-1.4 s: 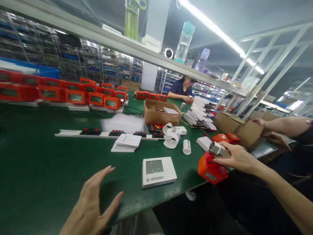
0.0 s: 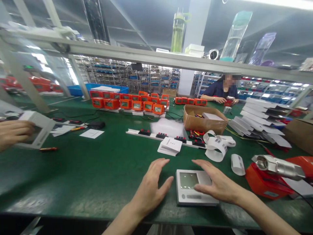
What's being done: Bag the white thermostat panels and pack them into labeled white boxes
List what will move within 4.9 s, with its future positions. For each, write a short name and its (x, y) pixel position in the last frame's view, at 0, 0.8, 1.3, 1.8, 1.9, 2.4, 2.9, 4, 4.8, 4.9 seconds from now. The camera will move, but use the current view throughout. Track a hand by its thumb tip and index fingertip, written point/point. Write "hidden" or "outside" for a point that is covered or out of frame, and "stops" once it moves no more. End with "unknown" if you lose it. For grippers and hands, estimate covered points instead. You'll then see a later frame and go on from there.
clear plastic bag: hidden (166, 127) (167, 124) (161, 151) (162, 150) (134, 159) (153, 175) (136, 178) (139, 177) (142, 175)
left hand: (169, 179)/(169, 162) (157, 170)/(167, 164) (157, 169)/(166, 164) (165, 167)/(159, 155) (157, 166)/(160, 158) (103, 159)/(112, 158) (146, 187)/(140, 185) (134, 189)/(136, 193) (134, 193)/(131, 200) (134, 194)/(132, 200)
right hand: (196, 187)/(193, 162) (172, 132)/(173, 130) (176, 119)/(177, 121) (165, 147)/(164, 153) (165, 149)/(163, 155) (169, 161)/(162, 165) (150, 186)/(160, 188) (147, 185)/(147, 195) (165, 157)/(165, 149) (171, 149)/(173, 143)

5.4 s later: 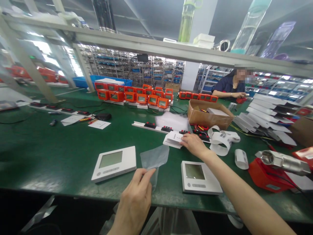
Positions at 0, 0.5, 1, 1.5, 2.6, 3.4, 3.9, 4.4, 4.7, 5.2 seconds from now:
white thermostat panel: (201, 178) (201, 178) (201, 178) (201, 178) (203, 171) (176, 176) (173, 180) (223, 195) (235, 212) (258, 220)
clear plastic bag: (155, 160) (158, 160) (159, 160) (158, 159) (168, 164) (158, 164) (181, 155) (193, 175) (203, 178) (205, 177)
white paper leaflet: (175, 137) (177, 137) (176, 138) (185, 124) (161, 177) hidden hidden hidden hidden hidden
left hand: (148, 180)/(156, 170) (154, 177)/(159, 172) (155, 178)/(160, 171) (155, 175)/(159, 171) (160, 173)/(162, 191) (175, 202)/(182, 189) (165, 182)/(169, 186) (195, 209)/(202, 197) (196, 198)/(200, 191) (203, 201)/(201, 202)
right hand: (180, 143)/(183, 143) (181, 142)/(183, 142) (181, 142)/(181, 143) (199, 124)/(195, 125) (205, 184)/(200, 158) (176, 198)/(177, 158) (188, 177)/(181, 173) (235, 192)/(223, 182) (243, 205)/(228, 196) (261, 216)/(253, 207)

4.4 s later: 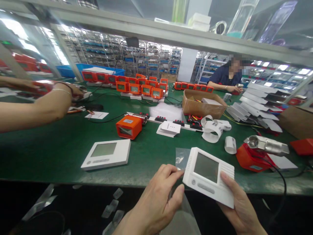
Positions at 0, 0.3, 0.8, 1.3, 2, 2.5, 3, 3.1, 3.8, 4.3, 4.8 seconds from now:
white thermostat panel: (209, 176) (219, 189) (238, 195) (245, 208) (246, 218) (238, 212) (239, 208) (239, 207) (230, 204) (229, 199) (228, 197)
clear plastic bag: (182, 159) (192, 162) (194, 162) (185, 152) (185, 158) (188, 160) (196, 164) (193, 163) (187, 167) (190, 165) (196, 165)
left hand: (182, 188)/(189, 178) (183, 179)/(189, 173) (191, 181)/(189, 183) (186, 180)/(194, 168) (187, 181)/(195, 171) (192, 187)/(203, 173) (199, 197)/(215, 179) (199, 198)/(213, 180) (199, 198)/(206, 194) (209, 197)/(217, 191) (214, 200)/(225, 199)
right hand: (221, 173)/(211, 165) (227, 184)/(214, 177) (242, 192)/(236, 186) (250, 203)/(241, 195) (253, 210)/(239, 203) (244, 201)/(231, 196) (244, 199)/(231, 195) (245, 198)/(231, 194) (241, 200)/(229, 192) (241, 199)/(231, 192) (242, 200)/(233, 191)

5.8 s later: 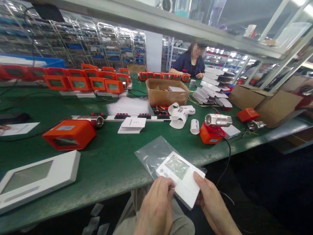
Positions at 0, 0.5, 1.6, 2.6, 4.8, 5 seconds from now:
white thermostat panel: (180, 178) (178, 178) (177, 167) (175, 165) (157, 142) (157, 142)
clear plastic bag: (162, 160) (160, 156) (170, 160) (170, 160) (161, 147) (161, 147)
orange actuator with metal valve: (71, 133) (71, 133) (71, 133) (71, 133) (61, 136) (54, 115)
left hand: (170, 189)/(175, 193) (162, 184)/(162, 193) (173, 184)/(179, 183) (178, 191)/(183, 181) unknown
right hand: (194, 171)/(185, 173) (188, 173)/(181, 171) (182, 182)/(179, 175) (184, 179)/(179, 167) (56, 147)/(66, 124) (59, 135)/(54, 105)

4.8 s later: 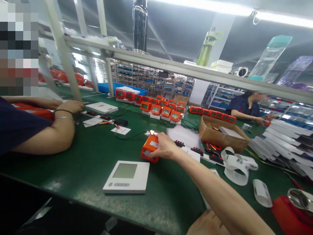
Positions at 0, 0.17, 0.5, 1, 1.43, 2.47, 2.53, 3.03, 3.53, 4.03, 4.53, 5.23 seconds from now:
white thermostat panel: (128, 177) (128, 177) (128, 177) (128, 177) (128, 177) (138, 176) (144, 179) (185, 195) stops
orange actuator with metal valve: (152, 147) (161, 134) (279, 140) outside outside hidden hidden hidden hidden hidden hidden hidden
clear plastic bag: hidden hidden hidden hidden hidden hidden hidden (183, 134) (181, 134) (181, 135) (176, 136) (172, 155)
right hand: (149, 154)/(155, 139) (159, 149)/(163, 128) (269, 161)/(283, 135) outside outside unknown

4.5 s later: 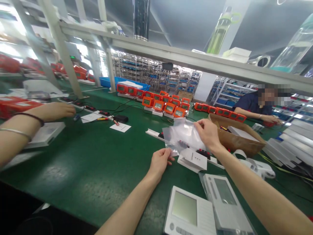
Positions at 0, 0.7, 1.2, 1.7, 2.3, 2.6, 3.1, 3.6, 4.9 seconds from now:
clear plastic bag: (180, 137) (175, 160) (169, 159) (176, 153) (170, 148) (175, 144) (176, 152) (172, 152) (169, 144)
white paper leaflet: hidden hidden hidden hidden hidden hidden (190, 155) (191, 155) (206, 149)
left hand: (172, 149)/(174, 154) (169, 145)/(175, 142) (159, 144)/(160, 144) (152, 138)/(150, 138) (164, 144)/(166, 142) (166, 149)/(168, 145) (170, 148)/(169, 153) (172, 149)/(170, 154) (160, 141)/(159, 146)
right hand: (191, 125)/(192, 125) (184, 134)/(184, 135) (188, 142)/(181, 143) (193, 137)/(197, 143) (171, 150)/(176, 153) (181, 138)/(180, 140) (184, 159)/(188, 149) (193, 162)/(194, 160) (219, 146)/(213, 149)

